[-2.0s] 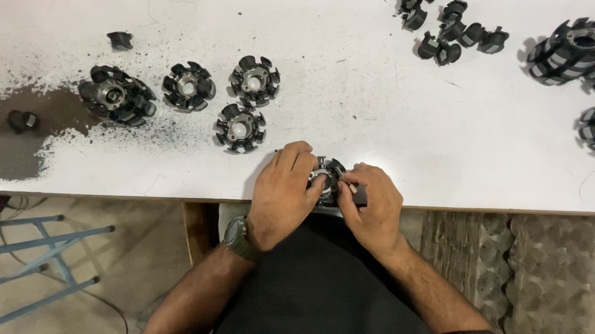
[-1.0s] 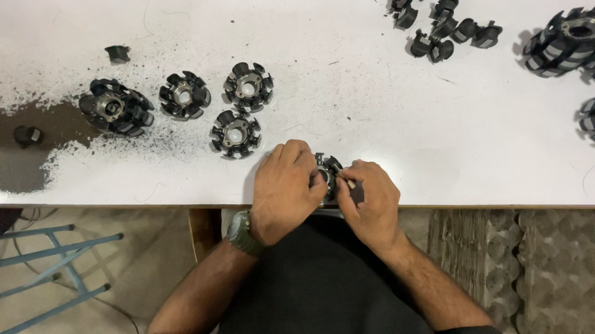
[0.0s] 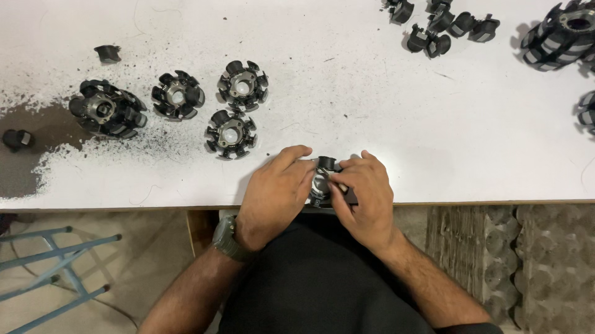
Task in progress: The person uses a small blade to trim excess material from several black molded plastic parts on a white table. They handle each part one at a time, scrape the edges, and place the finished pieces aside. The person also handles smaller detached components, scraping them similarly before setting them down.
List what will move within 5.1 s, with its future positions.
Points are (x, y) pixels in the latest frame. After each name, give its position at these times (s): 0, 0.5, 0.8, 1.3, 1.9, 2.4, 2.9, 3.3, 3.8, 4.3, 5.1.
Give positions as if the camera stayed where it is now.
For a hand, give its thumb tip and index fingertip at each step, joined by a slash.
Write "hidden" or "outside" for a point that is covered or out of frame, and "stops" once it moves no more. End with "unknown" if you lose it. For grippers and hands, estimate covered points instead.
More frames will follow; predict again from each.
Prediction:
small blade with taped handle: (339, 186) (337, 185) (331, 174) (426, 138) (339, 168) (331, 167) (330, 178) (327, 179) (332, 175) (330, 178) (330, 169)
black molded stator with metal ring: (320, 182) (314, 184) (313, 186) (404, 146) (413, 144) stops
black molded stator with metal ring: (231, 134) (231, 134) (231, 134) (267, 140) (302, 172) (299, 173) (304, 171) stops
left hand: (312, 172)/(312, 163) (311, 180)/(309, 172) (315, 186)/(313, 177) (290, 158)/(255, 103) (315, 178)/(296, 168) (260, 194)/(252, 191) (306, 173)/(302, 164) (304, 175)/(302, 168) (308, 172)/(304, 171) (309, 171)/(304, 173) (301, 181)/(303, 168)
right hand: (332, 185)/(334, 177) (330, 184)/(333, 176) (334, 185)/(335, 178) (421, 140)/(428, 139) (340, 174)/(346, 164) (325, 166)/(329, 161) (326, 182)/(328, 171) (323, 181)/(325, 169) (326, 177)/(331, 168) (325, 178)/(326, 170) (326, 169)/(330, 161)

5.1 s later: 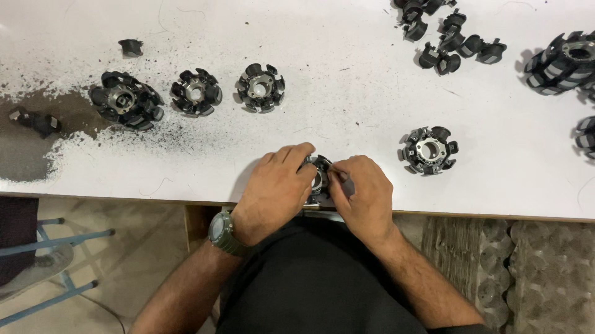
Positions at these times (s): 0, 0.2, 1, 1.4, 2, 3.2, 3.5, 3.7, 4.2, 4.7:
small blade with taped handle: (337, 174) (337, 178) (332, 184) (336, 173) (424, 145) (332, 183) (334, 181) (333, 182) (328, 185) (325, 184)
black molded stator with metal ring: (312, 178) (317, 180) (318, 182) (328, 179) (409, 151) (416, 148) stops
black molded stator with metal ring: (259, 87) (259, 87) (259, 87) (259, 87) (268, 86) (301, 182) stops
left hand: (307, 185)/(310, 172) (310, 168)/(309, 160) (304, 176)/(303, 167) (306, 192)/(303, 189) (300, 92)/(264, 54) (304, 181)/(303, 165) (301, 177)/(300, 169) (300, 180)/(297, 168) (301, 180)/(302, 171) (300, 180)/(301, 171)
right hand: (333, 175)/(337, 167) (332, 179)/(336, 171) (326, 185)/(328, 175) (335, 178)/(339, 172) (420, 146)/(428, 142) (328, 187)/(332, 176) (330, 185)/(336, 175) (329, 187)/(336, 177) (323, 187)/(327, 177) (320, 186)/(322, 176)

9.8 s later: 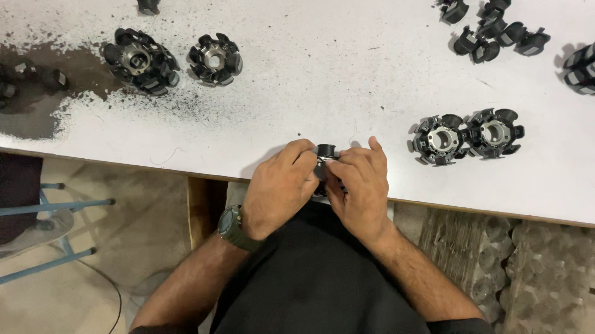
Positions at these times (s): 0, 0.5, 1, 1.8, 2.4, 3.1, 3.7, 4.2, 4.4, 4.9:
small blade with taped handle: (333, 167) (414, 152) (415, 159) (341, 150) (339, 148) (339, 168) (334, 167) (342, 167) (339, 171) (337, 171)
black molded stator with metal ring: (323, 170) (397, 155) (430, 138) stops
black molded stator with metal ring: (215, 59) (218, 59) (309, 151) (312, 154) (309, 157) (312, 162) stops
left hand: (310, 171)/(313, 159) (255, 71)/outside (341, 164)/(311, 148) (318, 161)/(313, 149) (306, 157)/(299, 158) (317, 166)/(310, 157) stops
right hand: (328, 174)/(329, 164) (408, 153)/(416, 149) (409, 155)/(421, 154) (334, 151)/(342, 144) (332, 151)/(339, 143) (332, 170)/(337, 161) (328, 169)/(331, 159) (336, 170)/(343, 161) (333, 173)/(339, 165) (330, 173)/(334, 163)

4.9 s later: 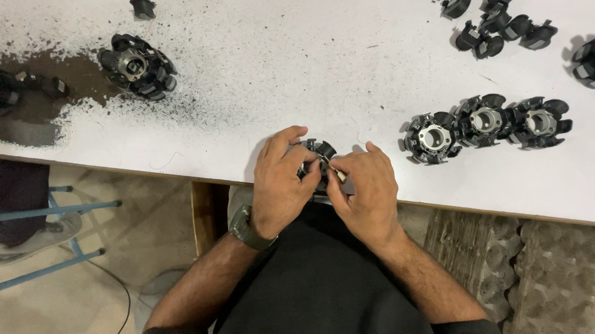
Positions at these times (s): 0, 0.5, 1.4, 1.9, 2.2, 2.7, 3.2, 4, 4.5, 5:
small blade with taped handle: (337, 172) (338, 171) (337, 171) (342, 164) (339, 161) (338, 160) (333, 173) (333, 171) (335, 164) (501, 174)
black molded stator with metal ring: (314, 164) (314, 165) (314, 165) (315, 166) (310, 166) (308, 166) (315, 168) (317, 168) (320, 166) (389, 146)
left hand: (316, 164)/(312, 158) (315, 165)/(312, 161) (308, 157)/(304, 150) (315, 159)/(305, 146) (308, 156)/(301, 147) (295, 158)/(299, 150) (304, 158)/(303, 152) (297, 165)/(302, 153) (281, 143)/(277, 134) (404, 184)/(404, 124)
right hand: (331, 174)/(334, 164) (333, 172)/(334, 162) (332, 171)/(334, 161) (335, 163)/(341, 155) (332, 160)/(337, 153) (330, 161)/(333, 154) (325, 174)/(327, 165) (327, 172)/(329, 163) (330, 168)/(334, 161) (498, 178)/(519, 181)

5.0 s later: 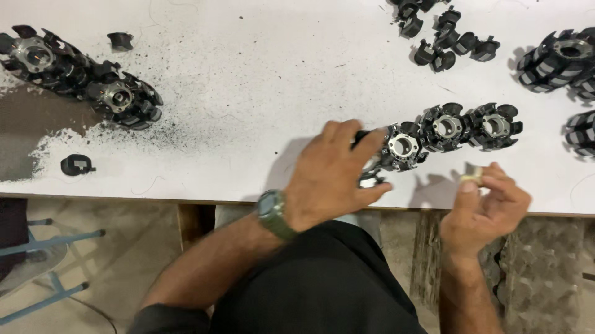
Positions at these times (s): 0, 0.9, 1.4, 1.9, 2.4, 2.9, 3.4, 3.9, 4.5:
small blade with taped handle: (471, 174) (521, 171) (525, 161) (454, 160) (448, 159) (447, 163) (343, 178) (345, 186) (340, 189)
black molded stator with metal ring: (364, 156) (538, 88) (533, 90) stops
black molded stator with metal ring: (119, 97) (119, 97) (119, 97) (215, 104) (257, 139) (313, 175) stops
black molded stator with metal ring: (137, 107) (137, 107) (137, 107) (223, 115) (262, 147) (251, 144) stops
left hand: (383, 190)/(377, 134) (535, 123)/(589, 43) (235, 153)/(189, 114) (230, 116)/(199, 86) (287, 159)/(244, 93) (335, 196)/(320, 134) (312, 177)/(305, 175) (323, 180)/(321, 161) (316, 184)/(315, 173)
right hand: (469, 178)/(488, 179) (522, 175)/(539, 175) (518, 175)/(540, 165) (455, 169)/(468, 165) (447, 169)/(459, 165) (445, 171)/(460, 165) (340, 186)/(347, 176) (338, 188)/(345, 175) (333, 188)/(338, 179)

